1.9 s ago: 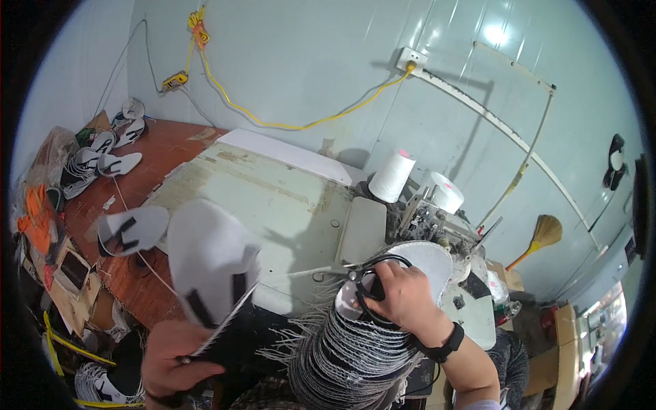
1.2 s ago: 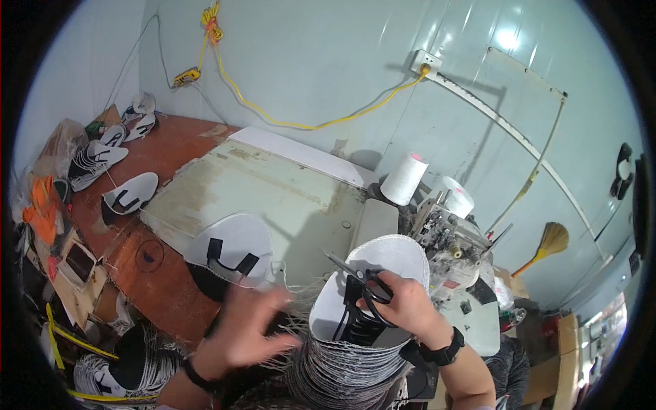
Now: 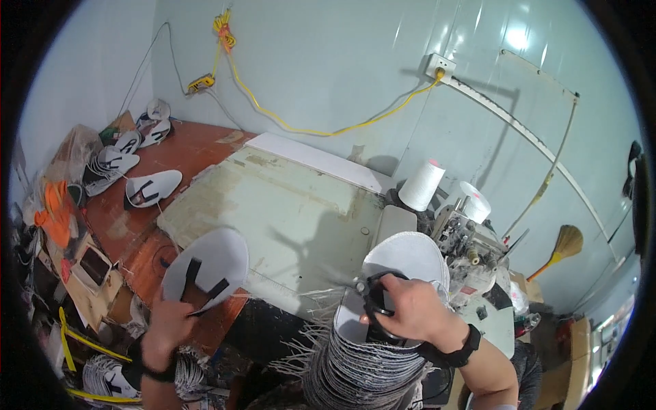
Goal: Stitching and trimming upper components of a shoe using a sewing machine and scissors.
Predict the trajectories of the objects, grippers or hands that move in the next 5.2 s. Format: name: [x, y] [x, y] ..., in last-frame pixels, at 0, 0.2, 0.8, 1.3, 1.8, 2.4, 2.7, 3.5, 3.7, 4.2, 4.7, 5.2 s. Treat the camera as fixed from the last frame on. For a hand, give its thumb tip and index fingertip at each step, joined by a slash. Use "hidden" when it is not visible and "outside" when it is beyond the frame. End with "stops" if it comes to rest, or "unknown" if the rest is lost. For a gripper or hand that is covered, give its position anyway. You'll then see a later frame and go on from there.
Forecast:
black scissors: [371, 291] [354, 291] [381, 284] [380, 289] [410, 271] [394, 291] [380, 290] [377, 291] [391, 274] [390, 283] [436, 264] [381, 282]
black and white shoe upper: [205, 272] [191, 257] [389, 277] [389, 277] [389, 277] hidden hidden hidden hidden hidden hidden hidden
black and white shoe upper: [152, 189] [152, 189] [152, 189] [204, 265] [250, 209] [411, 280] [411, 280] hidden hidden hidden hidden hidden
black and white shoe upper: [118, 164] [118, 164] [118, 164] [118, 164] [118, 164] [247, 280] [203, 283] [417, 276] [417, 276] hidden hidden hidden
black and white shoe upper: hidden hidden [114, 196] [114, 196] [114, 196] [114, 196] [114, 196] [211, 295] [255, 269] [415, 273] hidden hidden
black and white shoe upper: hidden hidden hidden hidden hidden [125, 169] [125, 169] [125, 169] [125, 169] [125, 169] [326, 216] [414, 263]
black and white shoe upper: hidden hidden hidden hidden hidden hidden hidden [105, 182] [105, 182] [105, 182] [105, 182] [237, 295]
left hand: [202, 322]/[192, 316] [192, 345]/[184, 339] [290, 353]/[276, 307] [218, 313]/[210, 303] [314, 281]/[293, 289] [229, 338]/[221, 334] [213, 347]/[205, 339] [218, 342]/[207, 334] [269, 349]/[269, 316] [320, 356]/[311, 305] [379, 301]/[384, 270] [236, 347]/[226, 339]
right hand: [369, 318]/[387, 292] [354, 311]/[374, 289] [377, 303]/[393, 281] [376, 312]/[398, 282] [393, 288]/[410, 272] [390, 313]/[405, 293] [375, 320]/[393, 280] [376, 314]/[392, 285] [382, 300]/[404, 279] [387, 299]/[399, 277] [415, 275]/[423, 253] [379, 309]/[400, 279]

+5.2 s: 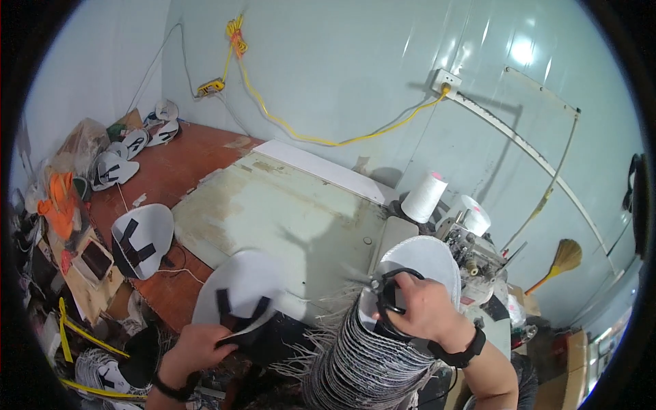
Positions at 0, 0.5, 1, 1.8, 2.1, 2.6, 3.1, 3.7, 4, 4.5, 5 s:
black scissors: [383, 289] [459, 272] [379, 290] [410, 274] [415, 266] [497, 232] [373, 285] [394, 281] [373, 281] [432, 265] [375, 277]
black and white shoe upper: [241, 297] [331, 217] [418, 274] hidden hidden hidden hidden hidden hidden hidden hidden
black and white shoe upper: [141, 240] [141, 240] [234, 277] [398, 284] [398, 284] hidden hidden hidden hidden hidden hidden
black and white shoe upper: [118, 172] [118, 172] [118, 172] [118, 172] [189, 281] [367, 216] [427, 268] hidden hidden hidden hidden
black and white shoe upper: hidden hidden [130, 202] [130, 202] [130, 202] [130, 202] [191, 297] [420, 266] [420, 266] hidden hidden
black and white shoe upper: hidden hidden hidden [107, 172] [107, 172] [107, 172] [107, 172] [107, 172] [196, 297] [407, 283] [432, 266]
black and white shoe upper: hidden hidden hidden hidden hidden [103, 173] [103, 173] [103, 173] [103, 173] [103, 173] [230, 282]
left hand: [237, 348]/[228, 340] [399, 301]/[397, 283] [221, 314]/[212, 301] [294, 350]/[291, 314] [203, 341]/[189, 333] [419, 296]/[409, 290] [195, 333]/[187, 325] [385, 365]/[389, 330] [192, 335]/[186, 320] [428, 354]/[418, 341] [206, 336]/[203, 322]
right hand: [380, 315]/[401, 287] [438, 273]/[447, 258] [377, 312]/[399, 288] [419, 295]/[426, 275] [403, 300]/[424, 266] [440, 261]/[454, 239] [375, 309]/[394, 280] [398, 289]/[410, 269] [374, 307]/[393, 278] [414, 274]/[425, 260] [374, 299]/[393, 269]

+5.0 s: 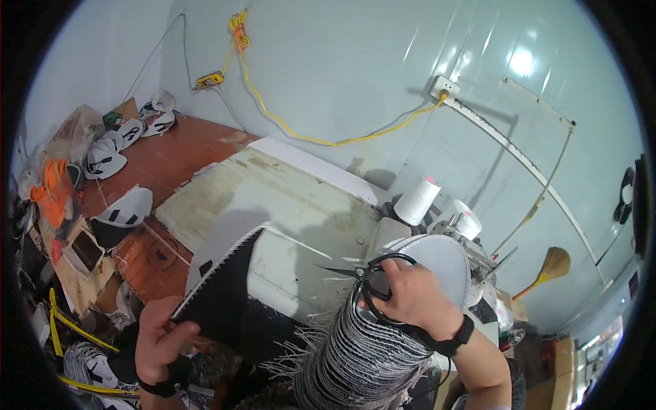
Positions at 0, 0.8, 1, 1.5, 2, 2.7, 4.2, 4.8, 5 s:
black scissors: [369, 276] [371, 276] [358, 263] [389, 269] [416, 255] [360, 266] [447, 252] [365, 266] [467, 239]
black and white shoe upper: [226, 277] [413, 256] [413, 256] hidden hidden hidden hidden hidden hidden
black and white shoe upper: [123, 214] [201, 260] [200, 236] [414, 265] hidden hidden hidden hidden hidden
black and white shoe upper: [106, 164] [106, 164] [106, 164] [106, 164] [284, 194] [418, 255] hidden hidden hidden
black and white shoe upper: hidden [98, 163] [98, 163] [98, 163] [98, 163] [201, 256] hidden hidden hidden
black and white shoe upper: hidden hidden hidden [90, 172] [90, 172] [90, 172] [407, 281] [424, 262] hidden
black and white shoe upper: hidden hidden hidden hidden hidden [107, 161] [107, 161] [243, 246] [357, 211]
left hand: [201, 331]/[198, 317] [202, 296]/[193, 289] [206, 304]/[204, 294] [348, 339]/[345, 306] [337, 276]/[340, 262] [189, 308]/[183, 298] [428, 359]/[431, 337] [215, 312]/[217, 298] [421, 261]/[413, 261]
right hand: [369, 297]/[387, 268] [369, 300]/[389, 274] [360, 287]/[382, 268] [389, 285]/[408, 269] [407, 267]/[416, 254] [359, 287]/[380, 264] [424, 259]/[439, 246] [367, 286]/[388, 265] [446, 247]/[453, 235]

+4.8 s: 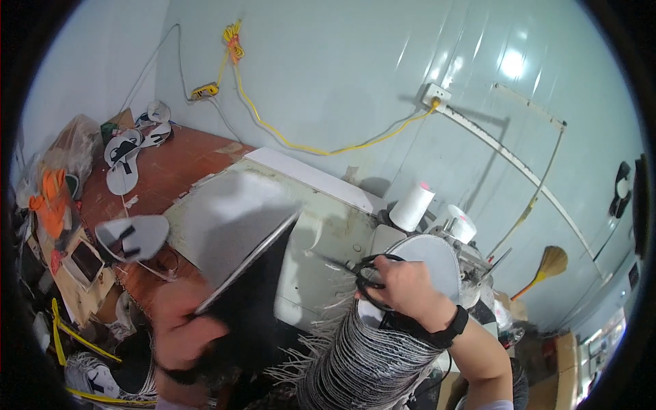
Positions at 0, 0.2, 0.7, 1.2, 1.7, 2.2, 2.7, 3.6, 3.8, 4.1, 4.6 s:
black scissors: [363, 273] [460, 243] [376, 282] [460, 247] [444, 238] [396, 270] [445, 247] [474, 241] [417, 270] [386, 275] [481, 236]
black and white shoe upper: [246, 256] [353, 220] [419, 261] hidden hidden hidden hidden hidden hidden hidden hidden
black and white shoe upper: [131, 238] [131, 238] [207, 283] [380, 198] [297, 229] [423, 271] hidden hidden hidden hidden hidden
black and white shoe upper: [122, 176] [122, 176] [122, 176] [122, 176] [122, 176] [122, 176] [334, 195] hidden hidden hidden hidden
black and white shoe upper: hidden [120, 157] [120, 157] [120, 157] [120, 157] [120, 157] [120, 157] [353, 221] [420, 271] [433, 261] hidden
black and white shoe upper: hidden hidden hidden [123, 155] [123, 155] [123, 155] [123, 155] [123, 155] [123, 155] [223, 280] [407, 240]
left hand: [221, 320]/[222, 307] [416, 266]/[409, 266] [197, 318]/[184, 318] [431, 267]/[412, 271] [356, 277]/[347, 261] [351, 341]/[354, 295] [396, 252]/[391, 248] [420, 247]/[415, 242] [423, 347]/[426, 325] [214, 321]/[205, 315] [443, 306]/[424, 304]
right hand: [365, 291]/[385, 271] [441, 252]/[447, 239] [376, 304]/[394, 277] [444, 264]/[453, 259] [432, 241]/[427, 244] [395, 283]/[407, 270] [427, 255]/[434, 245] [448, 255]/[459, 238] [409, 274]/[420, 259] [389, 295]/[403, 270] [459, 244]/[468, 225]

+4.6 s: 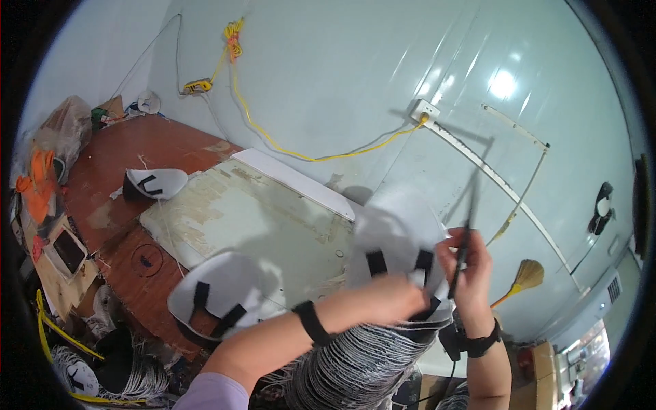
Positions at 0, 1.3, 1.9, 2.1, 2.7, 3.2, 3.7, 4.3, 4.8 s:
black scissors: [463, 246] [397, 273] [387, 282] [386, 275] [424, 273] [461, 343] [451, 349] stops
stack of stitched shoe uppers: [359, 354] [359, 354] [359, 354] [359, 354] [359, 354] [359, 354] [374, 327] [334, 351] [277, 371]
black and white shoe upper: [155, 184] [237, 335] [183, 295] [209, 256] [230, 165] [399, 258] [377, 251] hidden hidden
left hand: [426, 310]/[408, 308] [262, 363]/[246, 343] [184, 310]/[184, 309] [244, 275]/[238, 280] [319, 202]/[315, 192] [422, 319]/[418, 306] [393, 319]/[377, 316] [339, 335]/[331, 324] [228, 300]/[245, 318]
right hand: [442, 252]/[451, 236] [391, 298]/[406, 284] [380, 306]/[399, 281] [381, 295]/[400, 278] [402, 292]/[423, 282] [456, 349]/[464, 349] [425, 371]/[431, 367] outside outside/[350, 406]

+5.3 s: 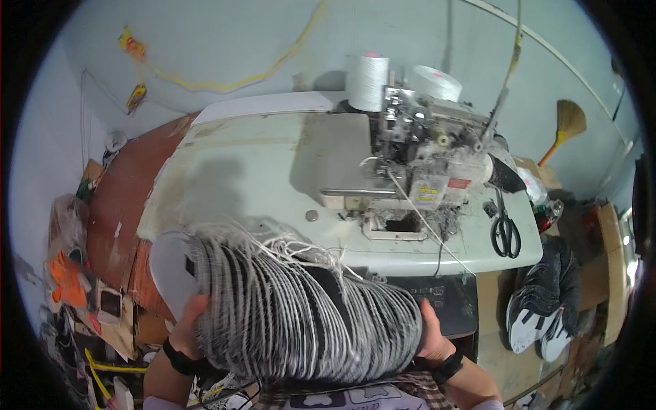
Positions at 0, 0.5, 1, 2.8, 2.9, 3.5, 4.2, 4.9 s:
stack of stitched shoe uppers: [297, 313] [342, 309] [341, 306] [92, 391] [88, 391] outside outside outside
yellow strap: [118, 369] [118, 369] [118, 369] [118, 369] [118, 369] [118, 369] [118, 369] outside
left hand: [185, 283]/[220, 278] [212, 256]/[237, 255] [228, 281]/[249, 281] outside outside outside outside outside
right hand: [424, 296]/[385, 302] [440, 312]/[411, 315] [414, 285]/[387, 298] unknown

